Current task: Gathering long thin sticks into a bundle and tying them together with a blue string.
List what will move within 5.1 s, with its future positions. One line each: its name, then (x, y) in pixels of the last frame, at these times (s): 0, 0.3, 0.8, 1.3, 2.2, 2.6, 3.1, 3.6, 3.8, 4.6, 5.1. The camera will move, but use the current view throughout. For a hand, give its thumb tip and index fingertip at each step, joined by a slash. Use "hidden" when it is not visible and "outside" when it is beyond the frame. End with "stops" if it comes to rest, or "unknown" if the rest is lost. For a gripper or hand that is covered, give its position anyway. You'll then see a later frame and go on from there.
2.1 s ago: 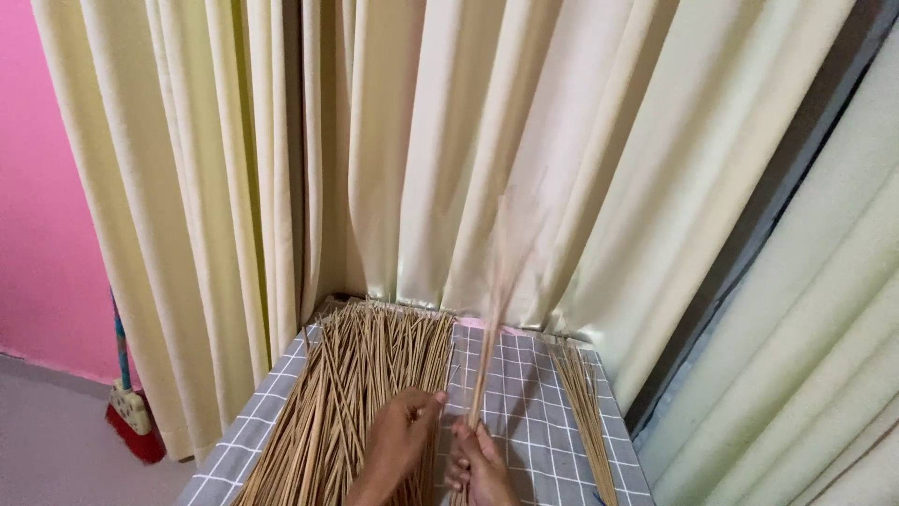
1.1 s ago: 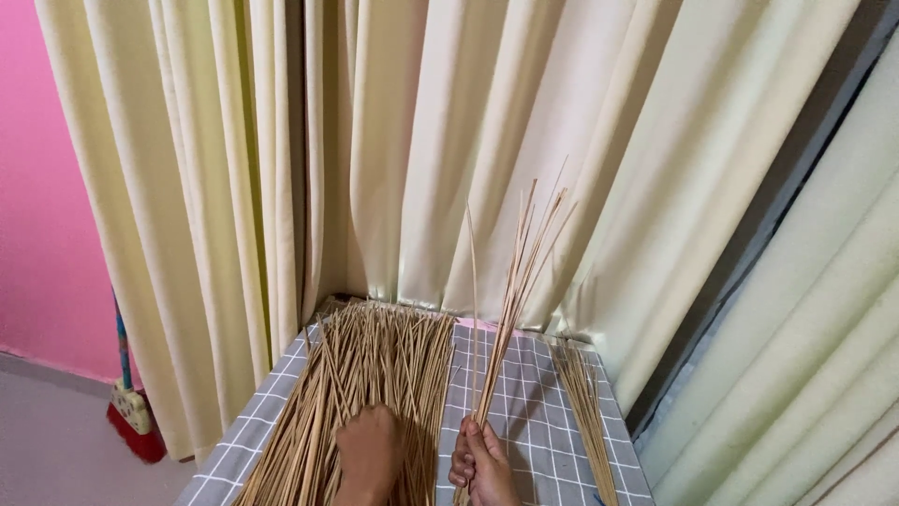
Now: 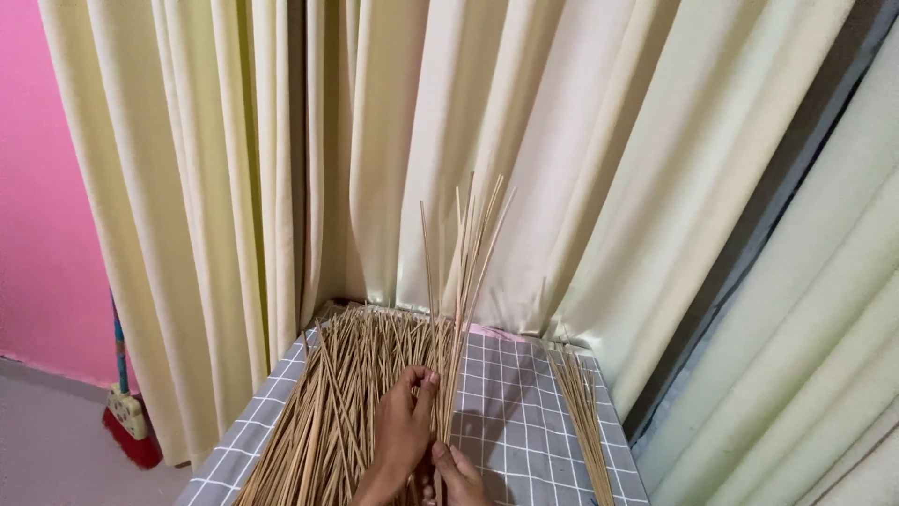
bundle of long thin sticks: (455, 351) (455, 354) (487, 362) (489, 361) (477, 364) (433, 360) (501, 366) (491, 364) (489, 364) (472, 366) (466, 359)
left hand: (433, 380)/(440, 385) (444, 370)/(447, 369) (411, 428)/(395, 445) (392, 434)/(379, 450) (414, 402)/(415, 404) (422, 391)/(431, 395) (419, 435)/(414, 443) (405, 445)/(397, 455) (417, 439)/(403, 453) (431, 415)/(437, 411) (454, 416)/(454, 419)
right hand: (436, 441)/(423, 446) (434, 447)/(425, 451) (468, 423)/(470, 451) (466, 421)/(468, 449) (455, 429)/(456, 451) (422, 455)/(411, 455) (468, 426)/(461, 434) (470, 427)/(465, 446) (468, 427)/(464, 447) (455, 438)/(454, 459) (439, 443)/(432, 455)

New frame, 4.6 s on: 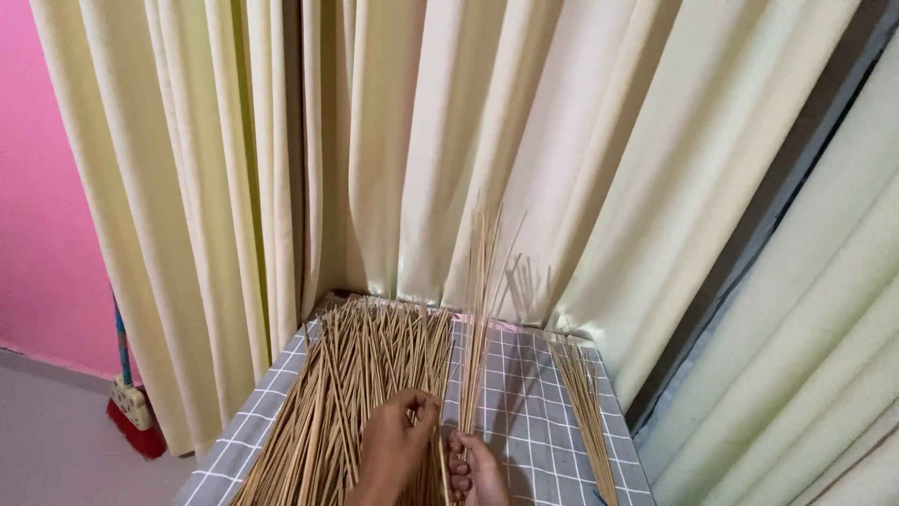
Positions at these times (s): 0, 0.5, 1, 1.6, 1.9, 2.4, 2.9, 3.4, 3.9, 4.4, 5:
bundle of long thin sticks: (473, 360) (467, 352) (482, 357) (486, 358) (484, 356) (446, 356) (418, 350) (459, 347) (507, 355) (504, 353) (498, 356)
left hand: (432, 409)/(439, 405) (456, 410)/(456, 413) (420, 412)/(417, 422) (401, 440)/(388, 449) (423, 432)/(392, 446) (413, 382)/(420, 382) (400, 379)/(417, 372) (437, 392)/(435, 347) (448, 446)/(397, 459) (433, 460)/(402, 452) (421, 422)/(416, 430)
right hand: (457, 432)/(455, 453) (441, 436)/(434, 448) (462, 426)/(460, 444) (466, 417)/(474, 453) (465, 419)/(471, 454) (435, 436)/(427, 446) (416, 458)/(414, 482) (451, 430)/(444, 451) (482, 412)/(484, 446) (476, 414)/(484, 447) (470, 418)/(477, 451)

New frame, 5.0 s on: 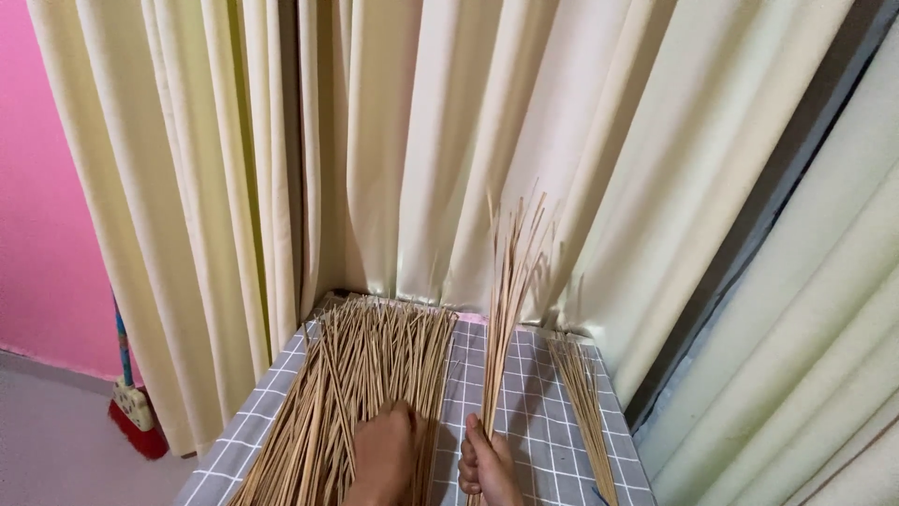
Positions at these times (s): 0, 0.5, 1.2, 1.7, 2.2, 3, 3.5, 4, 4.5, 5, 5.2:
bundle of long thin sticks: (497, 354) (462, 351) (485, 356) (501, 357) (492, 357) (468, 342) (510, 350) (496, 351) (469, 362) (444, 345) (463, 355)
left hand: (421, 421)/(416, 429) (443, 402)/(451, 409) (444, 411)/(452, 406) (433, 442)/(408, 447) (426, 413)/(428, 419) (428, 395)/(437, 392) (391, 449)/(380, 430) (396, 438)/(384, 444) (431, 403)/(439, 406) (436, 397)/(438, 398) (426, 390)/(419, 369)
right hand: (470, 416)/(477, 449) (440, 430)/(430, 445) (461, 425)/(455, 446) (476, 412)/(475, 441) (467, 418)/(467, 445) (444, 432)/(438, 456) (478, 414)/(473, 434) (468, 416)/(467, 444) (449, 424)/(445, 447) (428, 438)/(421, 447) (441, 434)/(431, 441)

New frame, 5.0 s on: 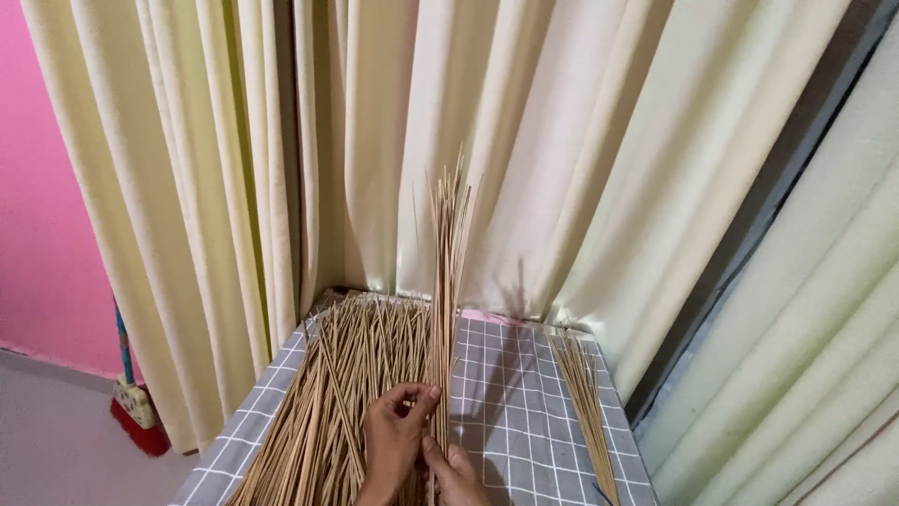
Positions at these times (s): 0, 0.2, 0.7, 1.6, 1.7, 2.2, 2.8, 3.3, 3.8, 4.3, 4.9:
bundle of long thin sticks: (442, 342) (462, 351) (488, 351) (486, 353) (485, 354) (485, 355) (475, 357) (434, 353) (482, 345) (516, 352) (511, 353)
left hand: (435, 394)/(437, 395) (425, 387)/(418, 366) (405, 429)/(373, 428) (395, 425)/(379, 434) (395, 427)/(383, 436) (411, 435)/(383, 428) (406, 405)/(398, 419) (418, 384)/(429, 387) (414, 382)/(424, 377) (412, 466)/(389, 429) (392, 440)/(374, 436)
right hand: (427, 435)/(421, 443) (441, 431)/(430, 437) (465, 412)/(468, 444) (457, 418)/(467, 448) (457, 419)/(464, 446) (457, 417)/(466, 451) (451, 421)/(463, 453) (422, 435)/(427, 461) (457, 421)/(437, 441) (475, 408)/(484, 439) (465, 411)/(476, 439)

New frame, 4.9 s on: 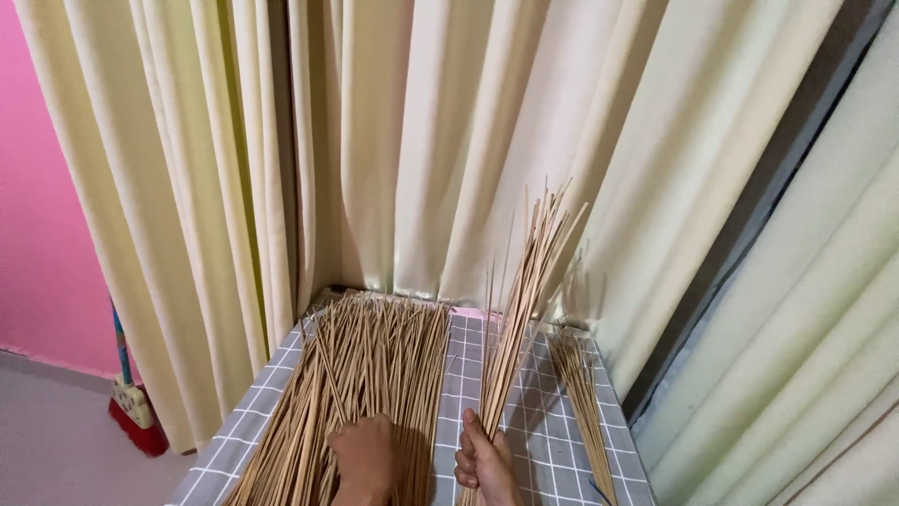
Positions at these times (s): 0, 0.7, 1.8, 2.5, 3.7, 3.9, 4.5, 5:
bundle of long thin sticks: (510, 351) (504, 351) (417, 346) (449, 335) (570, 352) (568, 363) (579, 383) (527, 344)
left hand: (391, 439)/(373, 435) (384, 405)/(386, 418) (403, 376)/(409, 372) (440, 398)/(436, 375) (479, 426)/(505, 422) (444, 418)/(492, 411) (433, 447)/(488, 438) (430, 435)/(463, 432)
right hand: (464, 410)/(475, 438) (461, 412)/(475, 443) (407, 449)/(414, 453) (433, 436)/(432, 455) (528, 399)/(509, 431) (530, 400)/(511, 426) (545, 404)/(525, 424) (479, 409)/(470, 447)

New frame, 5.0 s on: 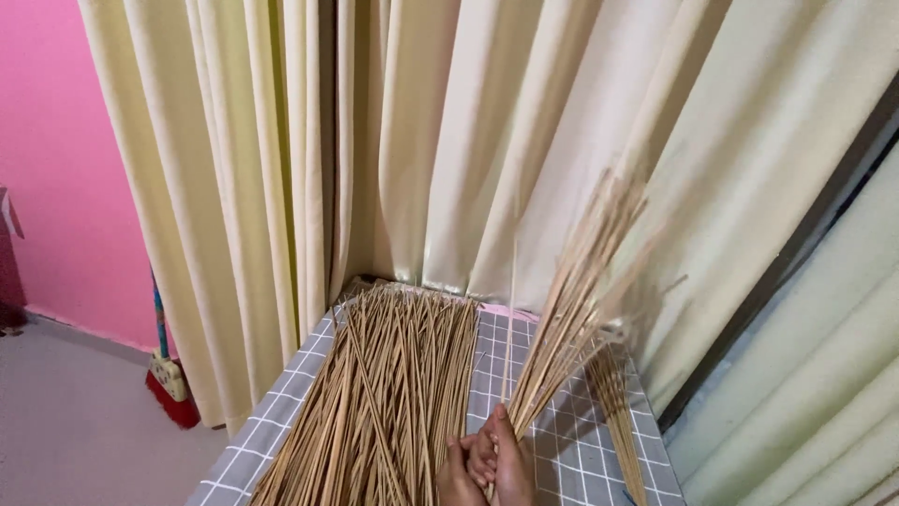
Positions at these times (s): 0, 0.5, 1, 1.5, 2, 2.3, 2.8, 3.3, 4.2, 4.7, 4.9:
bundle of long thin sticks: (553, 344) (560, 347) (517, 348) (495, 354) (483, 349) (487, 344) (530, 353) (566, 355) (492, 355) (436, 338) (447, 335)
left hand: (451, 429)/(483, 428) (445, 400)/(452, 409) (429, 437)/(400, 421) (435, 408)/(437, 418) (462, 391)/(469, 409) (468, 395)/(473, 400) (440, 398)/(437, 404) (414, 427)/(384, 436) (431, 379)/(437, 394) (414, 366)/(427, 384) (421, 367)/(437, 377)
right hand: (501, 407)/(491, 444) (518, 405)/(514, 428) (487, 421)/(504, 454) (466, 421)/(474, 453) (457, 427)/(468, 444) (455, 432)/(448, 466) (489, 412)/(478, 443) (498, 407)/(502, 441) (461, 416)/(448, 444) (419, 448)/(422, 481) (424, 445)/(423, 476)

